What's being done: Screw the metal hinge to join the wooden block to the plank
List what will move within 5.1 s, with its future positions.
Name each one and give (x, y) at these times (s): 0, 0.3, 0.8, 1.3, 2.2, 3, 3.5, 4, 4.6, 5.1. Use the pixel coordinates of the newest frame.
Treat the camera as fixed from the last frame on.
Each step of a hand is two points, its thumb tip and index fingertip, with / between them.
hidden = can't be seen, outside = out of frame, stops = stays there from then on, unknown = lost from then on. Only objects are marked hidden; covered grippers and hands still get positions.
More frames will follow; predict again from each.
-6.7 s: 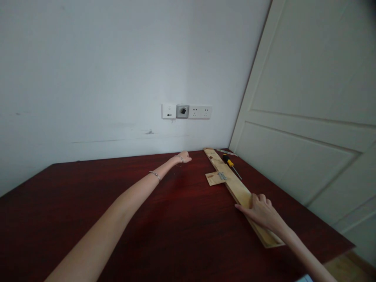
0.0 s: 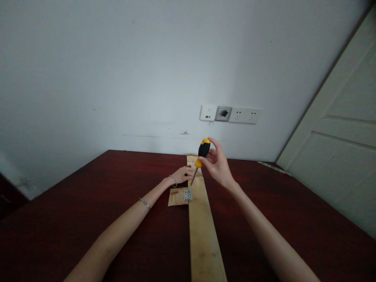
yellow and black screwdriver: (200, 161) (196, 165) (195, 167) (195, 166) (194, 167) stops
right hand: (200, 158)/(208, 139) (197, 163)/(202, 142) (196, 164)/(200, 144) (196, 165)/(200, 144) (195, 165)/(199, 145) (192, 166)/(198, 145) (194, 164)/(199, 143) (194, 165)/(196, 145) (190, 156)/(196, 153) (192, 162)/(190, 152)

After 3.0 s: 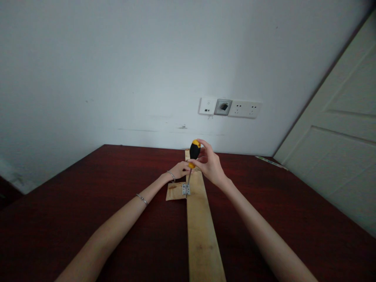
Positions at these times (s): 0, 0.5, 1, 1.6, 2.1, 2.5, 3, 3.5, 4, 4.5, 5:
right hand: (190, 161)/(197, 140) (193, 159)/(198, 138) (192, 160)/(194, 139) (188, 151)/(195, 148) (190, 157)/(189, 147) (191, 153)/(189, 143) (187, 155)/(186, 142) (185, 151)/(187, 144) (187, 153)/(185, 144) (188, 154)/(188, 140) (188, 153)/(189, 142)

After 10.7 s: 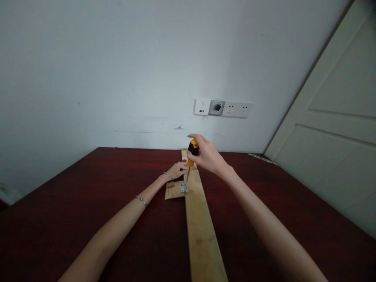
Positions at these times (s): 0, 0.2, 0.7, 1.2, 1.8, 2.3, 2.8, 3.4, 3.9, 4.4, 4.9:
yellow and black screwdriver: (191, 161) (197, 155) (204, 180) (202, 187) stops
left hand: (189, 171)/(189, 174) (189, 171)/(191, 173) (187, 173)/(187, 171) (184, 184)/(185, 183) (184, 185)/(184, 185) (185, 185)/(185, 184) (185, 186)/(185, 184) (184, 181)/(185, 180) (131, 175)/(132, 175) (111, 185)/(109, 186) (114, 184)/(110, 182)
right hand: (190, 152)/(187, 137) (195, 147)/(197, 133) (199, 163)/(199, 164) (196, 171)/(195, 173) stops

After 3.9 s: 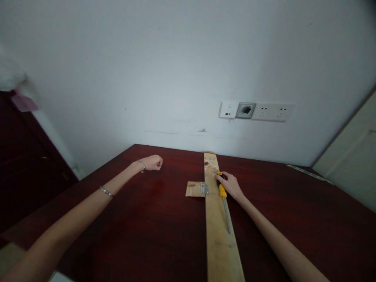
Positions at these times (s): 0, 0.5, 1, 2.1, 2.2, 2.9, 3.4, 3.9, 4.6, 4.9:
yellow and black screwdriver: (223, 192) (222, 192) (222, 191) (232, 165) (229, 164) (217, 165) (215, 166) (214, 168) (215, 167) (211, 168)
left hand: (158, 168)/(159, 168) (143, 174)/(141, 175) (145, 174)/(142, 172) (204, 199)/(210, 179) (204, 198)/(210, 178) (203, 199)/(209, 182) (204, 199)/(209, 185) stops
right hand: (216, 175)/(216, 176) (216, 175)/(216, 176) (216, 175)/(216, 176) (236, 151)/(244, 138) (233, 152)/(239, 137) (218, 155)/(222, 141) (216, 156)/(219, 142) (214, 158)/(217, 143) (214, 156)/(219, 142) (213, 159)/(213, 144)

